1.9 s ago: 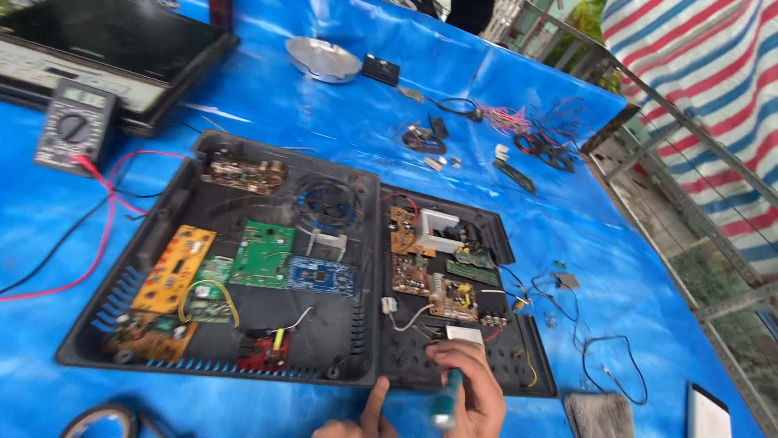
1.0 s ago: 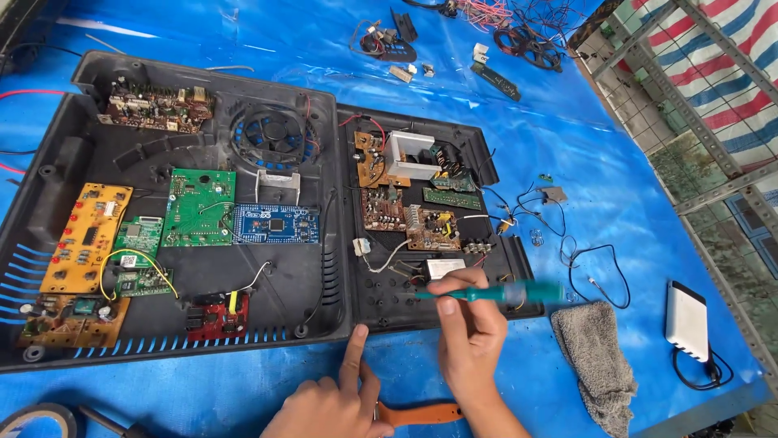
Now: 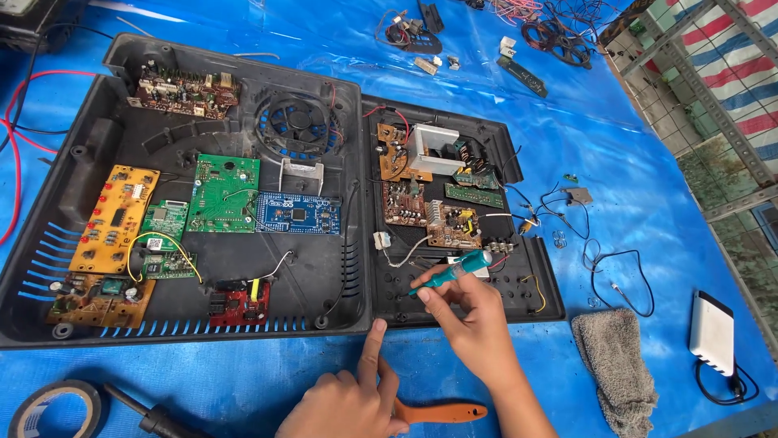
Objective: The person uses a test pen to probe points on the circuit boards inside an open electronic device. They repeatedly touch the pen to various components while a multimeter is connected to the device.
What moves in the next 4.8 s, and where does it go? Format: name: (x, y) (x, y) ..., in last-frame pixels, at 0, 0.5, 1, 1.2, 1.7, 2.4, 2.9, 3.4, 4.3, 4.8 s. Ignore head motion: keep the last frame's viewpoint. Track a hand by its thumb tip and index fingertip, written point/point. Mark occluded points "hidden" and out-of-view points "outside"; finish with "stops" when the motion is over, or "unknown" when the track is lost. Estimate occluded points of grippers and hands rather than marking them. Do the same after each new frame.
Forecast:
teal test pen: (451, 274) (448, 293) (448, 275) (456, 278) (447, 297) (441, 313) (448, 306) (443, 296) stops
left hand: (413, 425)/(370, 372) (411, 422)/(371, 370) (411, 420)/(372, 369) (411, 421)/(370, 369) (411, 423)/(372, 371) outside/(370, 405) outside unknown
right hand: (422, 294)/(447, 308) (409, 300)/(418, 296) (415, 297)/(432, 306) (418, 303)/(428, 306) (403, 312)/(421, 313) (413, 338)/(410, 338) (411, 333)/(427, 350) (419, 328)/(423, 317) stops

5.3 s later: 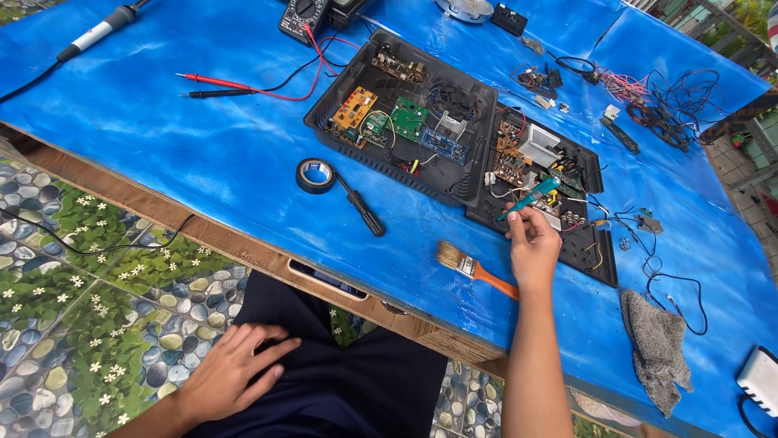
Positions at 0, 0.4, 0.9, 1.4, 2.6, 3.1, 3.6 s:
teal test pen: (531, 198) (534, 192) (535, 188) (536, 195) (530, 202) (573, 203) (546, 189)
left hand: (281, 369)/(299, 344) (293, 339)/(263, 290) (474, 255)/(478, 240) (483, 237)/(486, 223) (459, 236)/(473, 226) (475, 247)/(473, 224) (456, 239)/(470, 228)
right hand: (512, 213)/(509, 209) (510, 208)/(510, 212) (529, 183)/(534, 165) (530, 195)/(545, 195) (522, 204)/(529, 203) (572, 200)/(571, 201) (540, 187)/(540, 187)

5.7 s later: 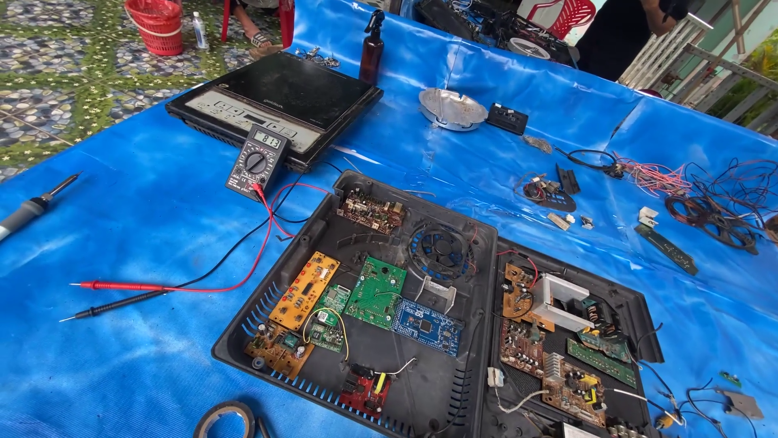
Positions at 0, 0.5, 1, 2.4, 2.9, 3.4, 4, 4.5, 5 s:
teal test pen: hidden hidden outside hidden hidden (574, 435) (567, 436) stops

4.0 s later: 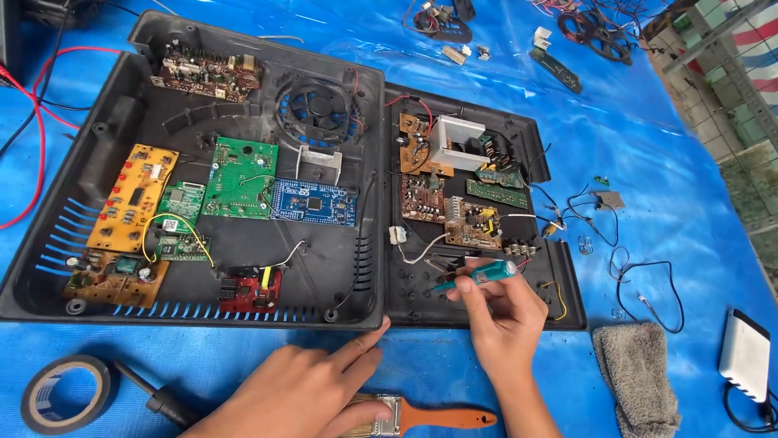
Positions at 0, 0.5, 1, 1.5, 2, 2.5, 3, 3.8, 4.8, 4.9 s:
teal test pen: (475, 277) (473, 279) (473, 283) (483, 280) (482, 279) (484, 281) (484, 279) (499, 279) (497, 276) (490, 273)
left hand: (385, 413)/(374, 353) (388, 416)/(373, 353) (383, 409)/(373, 354) (382, 405)/(365, 366) (380, 399)/(362, 364) (376, 396)/(362, 362) (354, 382)/(367, 364) (363, 367)/(388, 324) (357, 371)/(388, 323) (357, 370)/(389, 324)
right hand: (463, 279)/(468, 274) (461, 282)/(466, 278) (461, 287)/(465, 277) (469, 282)/(472, 275) (472, 279)/(474, 272) (479, 276)/(476, 275) (470, 274)/(472, 273) (475, 271)/(478, 267) (476, 273)/(482, 260) (472, 272)/(479, 259)

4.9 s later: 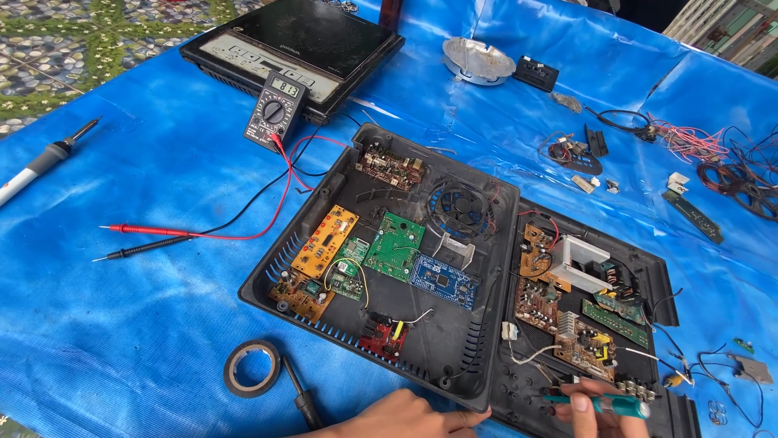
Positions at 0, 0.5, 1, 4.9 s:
left hand: outside/(488, 412) outside/(488, 414) outside outside/(482, 417)
right hand: (578, 393)/(586, 383) (580, 394)/(587, 382) (587, 402)/(587, 392) (562, 395)/(560, 396)

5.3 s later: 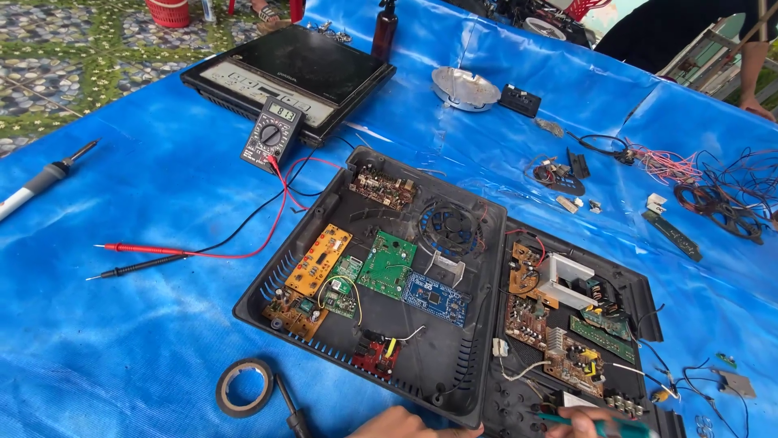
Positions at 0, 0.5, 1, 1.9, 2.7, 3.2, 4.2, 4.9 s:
teal test pen: (593, 426) (584, 419) (580, 419) (583, 414) (581, 414) (571, 416) stops
left hand: outside/(478, 423) outside/(481, 424) outside/(481, 422) outside outside/(481, 423) stops
right hand: (574, 407)/(568, 404) (563, 398)/(561, 406) (555, 406)/(554, 407) (563, 400)/(562, 403) (557, 405)/(555, 403) (540, 411)/(552, 392) (531, 409)/(539, 400) (537, 415)/(536, 396)

